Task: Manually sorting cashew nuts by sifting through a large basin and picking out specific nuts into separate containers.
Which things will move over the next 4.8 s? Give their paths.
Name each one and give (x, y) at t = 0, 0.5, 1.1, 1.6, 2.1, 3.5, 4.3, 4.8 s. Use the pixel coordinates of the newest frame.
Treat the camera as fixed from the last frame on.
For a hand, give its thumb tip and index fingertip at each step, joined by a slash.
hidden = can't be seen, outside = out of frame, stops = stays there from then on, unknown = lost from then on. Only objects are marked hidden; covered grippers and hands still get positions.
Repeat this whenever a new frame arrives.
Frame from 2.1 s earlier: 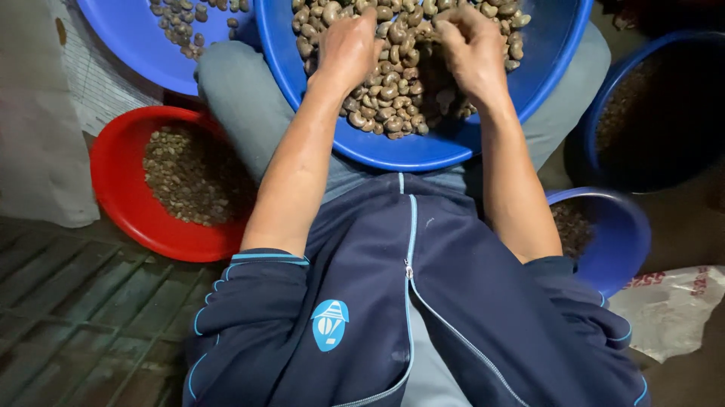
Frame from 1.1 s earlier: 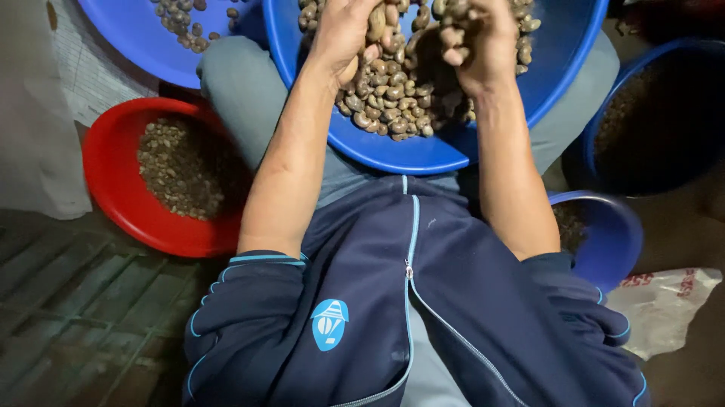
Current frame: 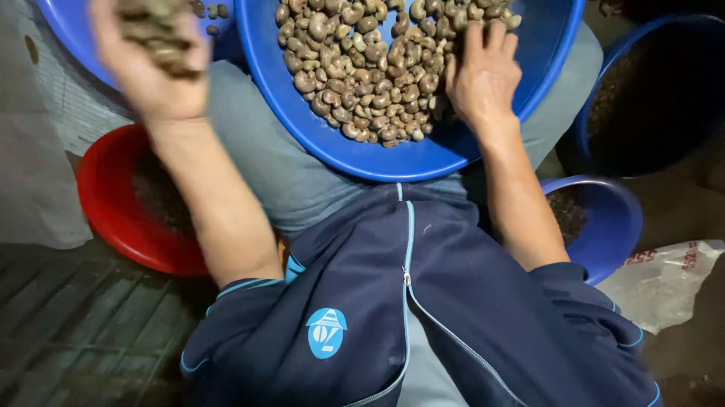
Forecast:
handful of cashew nuts: (159, 34) (165, 53) hidden hidden hidden hidden hidden hidden
left hand: outside/(147, 3) (104, 51)/(122, 50) outside/(281, 2) (390, 76)/(402, 62) (358, 9)/(374, 23) (365, 52)/(367, 36) (376, 20)/(379, 34) (363, 5)/(363, 27)
right hand: (454, 54)/(469, 28) (390, 86)/(385, 61) (474, 58)/(473, 37) (471, 52)/(469, 34) (400, 77)/(402, 58) (416, 39)/(420, 43) (449, 9)/(437, 30) (403, 36)/(412, 19)

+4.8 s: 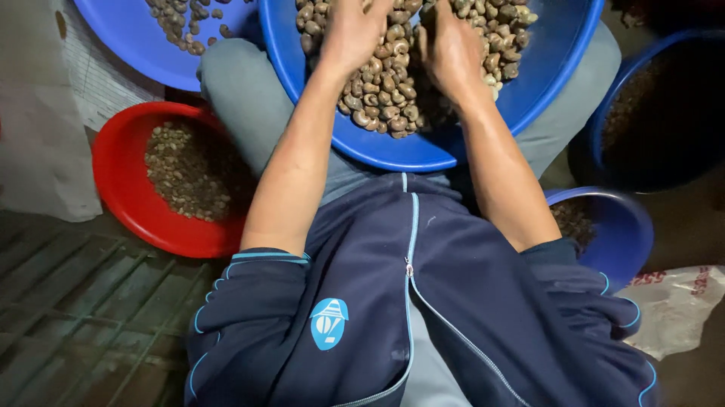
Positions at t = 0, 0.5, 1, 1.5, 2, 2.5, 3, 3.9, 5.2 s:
handful of cashew nuts: hidden hidden hidden hidden hidden hidden hidden (377, 20) (226, 16)
left hand: outside/(386, 14) (396, 28)/outside outside/(407, 9) outside/(393, 18) (385, 32)/(378, 29) (389, 35)/(386, 17) (397, 27)/(391, 37) outside/(393, 1) outside
right hand: (425, 27)/(435, 10) (427, 37)/(437, 25) outside/(461, 8) (411, 31)/(425, 22) (433, 28)/(434, 28) (416, 29)/(431, 5) outside outside (458, 104)/(479, 86)

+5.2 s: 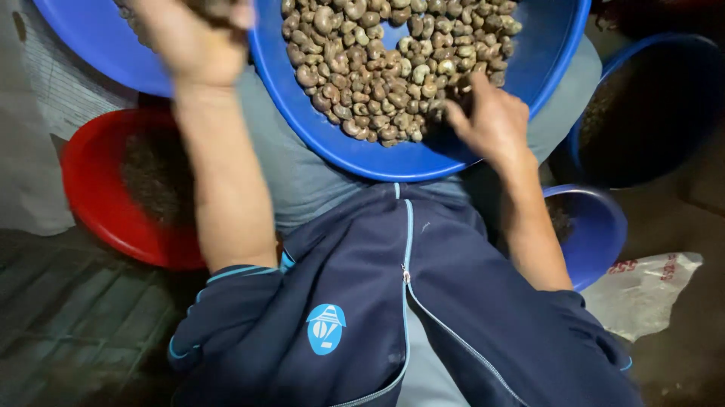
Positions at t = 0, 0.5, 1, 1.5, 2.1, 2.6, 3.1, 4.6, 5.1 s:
handful of cashew nuts: hidden hidden hidden hidden (473, 31) hidden hidden (477, 58) hidden
left hand: outside (106, 3)/outside (393, 12)/outside (391, 60)/(403, 54) (409, 45)/(407, 54) (401, 47)/(401, 41) (397, 26)/(394, 40) (394, 55)/(396, 27) (405, 45)/(404, 29)
right hand: (450, 103)/(471, 85) (428, 92)/(447, 82) (477, 59)/(471, 52) (451, 56)/(462, 49) (496, 17)/(480, 20) (427, 77)/(434, 61) (424, 89)/(434, 71) (495, 12)/(472, 43) (447, 43)/(446, 45)

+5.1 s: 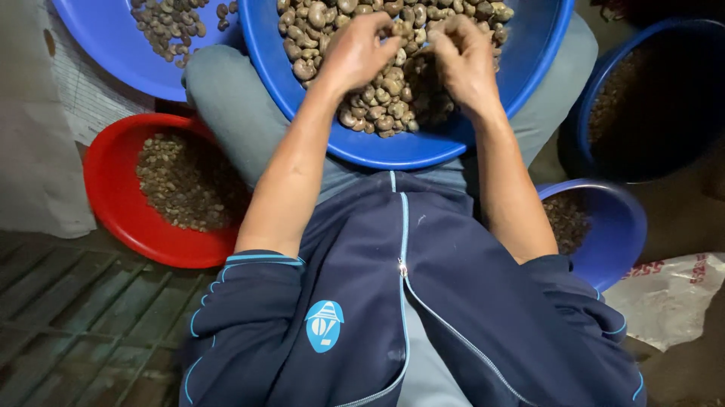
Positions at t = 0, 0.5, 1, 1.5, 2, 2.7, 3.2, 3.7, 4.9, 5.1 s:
handful of cashew nuts: hidden (374, 46) (355, 21) hidden hidden (304, 18) hidden hidden hidden hidden
left hand: (393, 42)/(392, 26) (375, 18)/(408, 21) (362, 26)/(370, 4) (359, 37)/(358, 32) (358, 45)/(358, 36) outside unknown
right hand: (433, 37)/(432, 39) (381, 84)/(397, 45) (402, 64)/(405, 61) (409, 40)/(413, 47) (388, 59)/(389, 51) (477, 1)/(456, 5) (483, 10)/(463, 16) outside (411, 90)/(418, 70) (404, 93)/(400, 70)

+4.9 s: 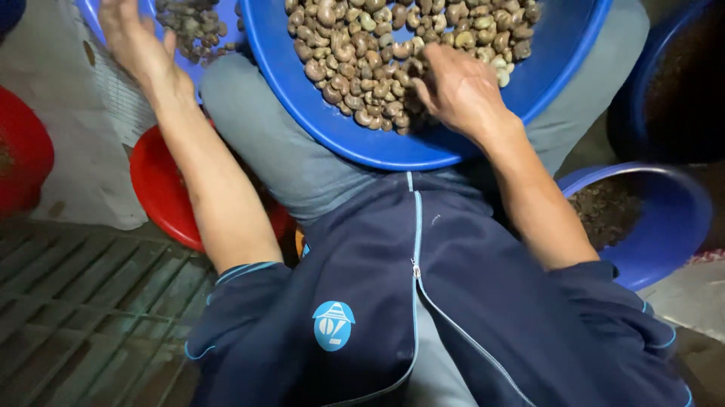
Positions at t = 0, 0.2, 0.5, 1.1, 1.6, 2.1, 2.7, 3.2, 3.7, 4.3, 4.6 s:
left hand: outside outside (372, 66)/(372, 43) (386, 51)/(397, 47) (402, 67)/(406, 50) (401, 63)/(393, 50) (415, 43)/(409, 54) (407, 68)/(406, 58) (403, 8)/(418, 19) (430, 40)/(426, 44) (428, 35)/(429, 21)
right hand: (421, 78)/(427, 56) (414, 81)/(409, 57) (441, 67)/(453, 40) (500, 15)/(492, 25) (463, 48)/(471, 39) (447, 59)/(464, 33) (493, 3)/(477, 27) (447, 50)/(453, 50) (431, 69)/(436, 27) outside/(510, 31) (470, 37)/(482, 10)

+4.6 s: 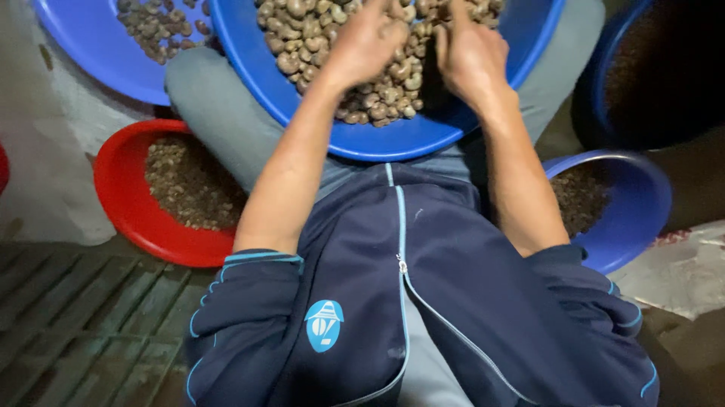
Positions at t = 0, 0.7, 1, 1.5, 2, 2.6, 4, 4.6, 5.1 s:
left hand: (399, 33)/(398, 19) outside (386, 30)/(391, 11) (389, 38)/(390, 29) (390, 36)/(387, 29) (385, 16)/(386, 13) (68, 15)/(97, 45) (77, 46)/(93, 25) outside
right hand: (440, 33)/(450, 6) (486, 6)/outside outside (445, 14)/(442, 21) (420, 35)/(435, 19) (412, 22)/(423, 11) (344, 58)/(339, 15) (336, 40)/outside (418, 72)/(413, 21)

